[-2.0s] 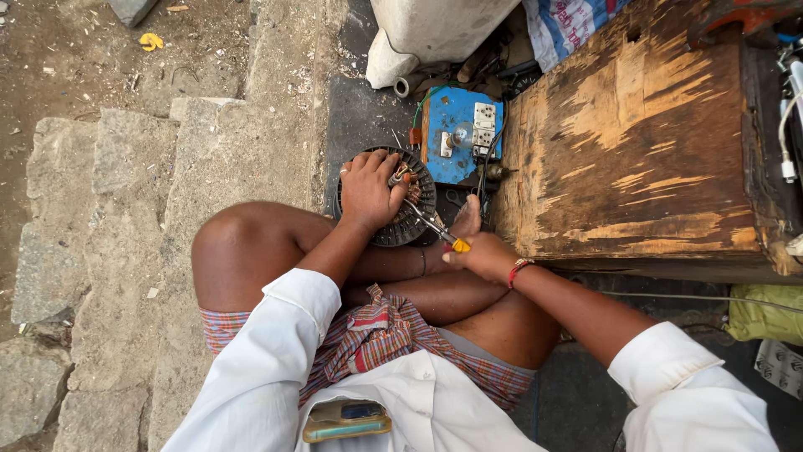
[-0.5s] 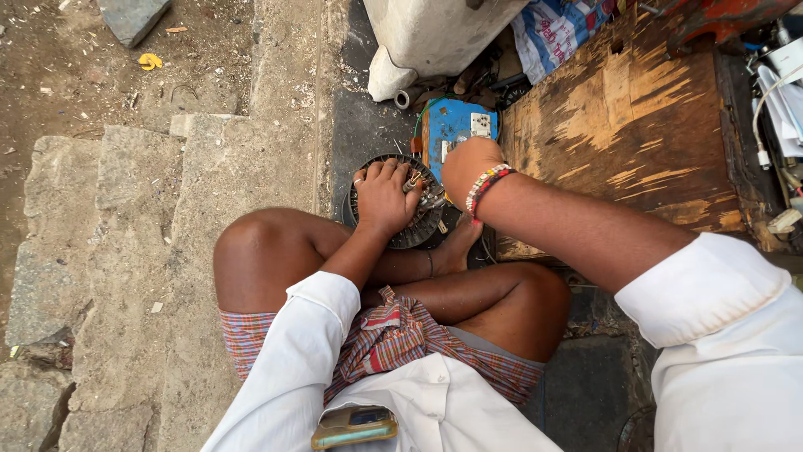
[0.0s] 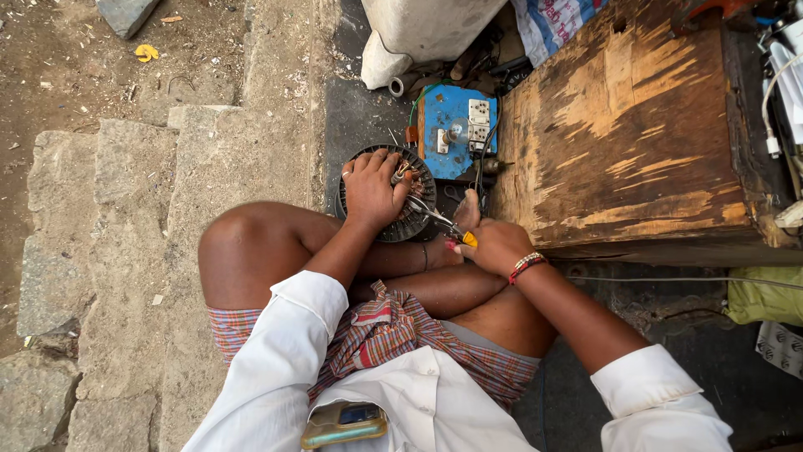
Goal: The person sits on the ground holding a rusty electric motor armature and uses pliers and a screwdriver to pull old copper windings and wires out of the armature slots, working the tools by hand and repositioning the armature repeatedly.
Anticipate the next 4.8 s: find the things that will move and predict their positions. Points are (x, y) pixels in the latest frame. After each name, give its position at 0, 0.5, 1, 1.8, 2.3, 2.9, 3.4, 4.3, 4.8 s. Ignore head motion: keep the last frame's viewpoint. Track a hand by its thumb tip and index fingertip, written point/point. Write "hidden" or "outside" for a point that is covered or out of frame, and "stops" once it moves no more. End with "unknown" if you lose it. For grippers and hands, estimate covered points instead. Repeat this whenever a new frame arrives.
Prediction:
yellow and red handled cutting pliers: (453, 229) (449, 227) (447, 228) (446, 237) (454, 228) (461, 211) (464, 196) (429, 187) (468, 208)
left hand: (407, 174)/(395, 154) (404, 176)/(393, 154) (403, 176)/(392, 154) (402, 176)/(391, 153) (408, 175)/(396, 153) (413, 172)/(401, 151) (422, 189)/(401, 143) (423, 212)/(409, 151) (422, 210)/(404, 150)
right hand: (456, 248)/(479, 238) (451, 244)/(467, 241) (439, 246)/(456, 248) (454, 265)/(451, 252) (463, 253)/(461, 250) (487, 225)/(492, 216) (493, 211)/(498, 199) (468, 182)/(472, 173) (478, 229)/(494, 226)

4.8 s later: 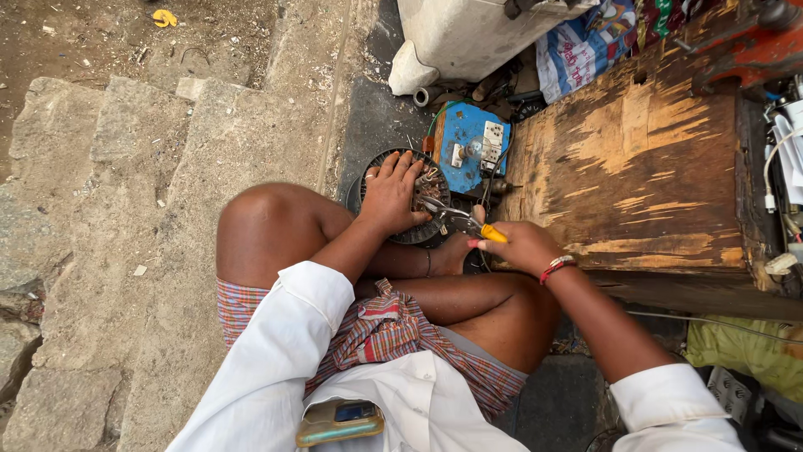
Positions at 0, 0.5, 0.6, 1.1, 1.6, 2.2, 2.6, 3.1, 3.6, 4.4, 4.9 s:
yellow and red handled cutting pliers: (470, 225) (451, 242) (450, 245) (451, 242) (451, 244) (448, 244) (446, 247) (454, 242) (464, 239) (467, 195) (484, 203)
left hand: (425, 221)/(417, 161) (417, 224)/(412, 166) (416, 224)/(413, 167) (414, 226)/(411, 168) (415, 227)/(413, 169) (410, 226)/(410, 165) (410, 229)/(409, 166) (413, 229)/(413, 167) (422, 227)/(420, 166) (431, 222)/(430, 162) (430, 221)/(427, 160)
right hand: (478, 246)/(492, 246) (453, 261)/(462, 259) (450, 263)/(460, 259) (453, 259)/(461, 252) (451, 260)/(462, 256) (452, 265)/(458, 253) (457, 279)/(454, 267) (460, 269)/(470, 266) (462, 263)/(472, 265) (497, 188)/(502, 190) (504, 216)/(521, 210)

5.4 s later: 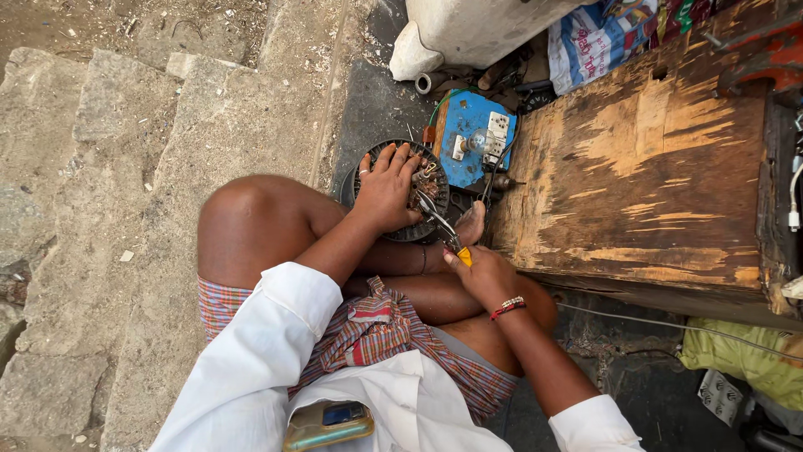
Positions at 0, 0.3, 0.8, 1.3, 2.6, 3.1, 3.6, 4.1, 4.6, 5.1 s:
yellow and red handled cutting pliers: (453, 241) (450, 240) (454, 239) (465, 230) (444, 240) (431, 245) (436, 240) (433, 240) (435, 245) (440, 239)
right hand: (448, 256)/(461, 258) (447, 257)/(452, 266) (447, 257)/(455, 264) (459, 251)/(467, 238) (440, 255)/(441, 263) (434, 253)/(429, 269) (430, 258)/(446, 267) (423, 253)/(439, 260) (426, 277)/(427, 262) (439, 265)/(439, 259)

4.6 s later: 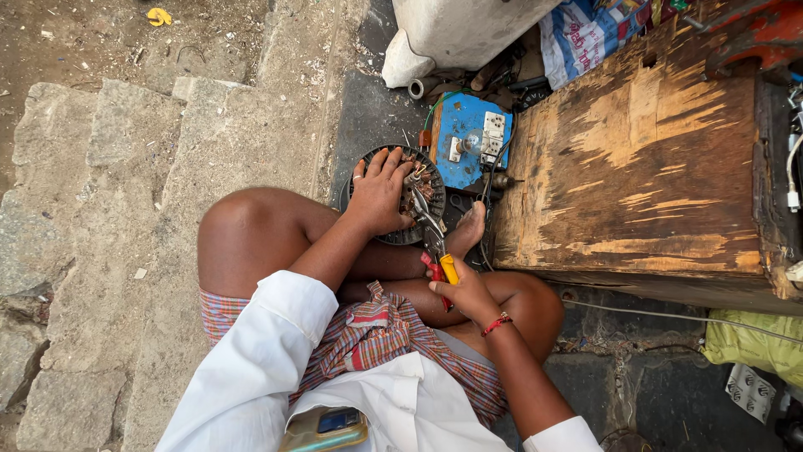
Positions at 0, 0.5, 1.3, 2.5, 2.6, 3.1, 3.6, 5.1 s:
yellow and red handled cutting pliers: (438, 247) (443, 241) (469, 206) (452, 257) (451, 253) (455, 250) (465, 241) (475, 228)
left hand: (406, 226)/(408, 162) (408, 224)/(411, 162) (414, 223)/(416, 161) (405, 186)/(398, 171) (403, 186)/(399, 171) (393, 170)/(394, 155) (397, 190)/(403, 168) (400, 190)/(405, 173)
right hand: (431, 280)/(432, 265) (443, 267)/(444, 261) (495, 219)/(504, 212) (454, 283)/(450, 274) (454, 278)/(451, 270) (461, 275)/(464, 268) (476, 263)/(476, 253) (491, 247)/(501, 241)

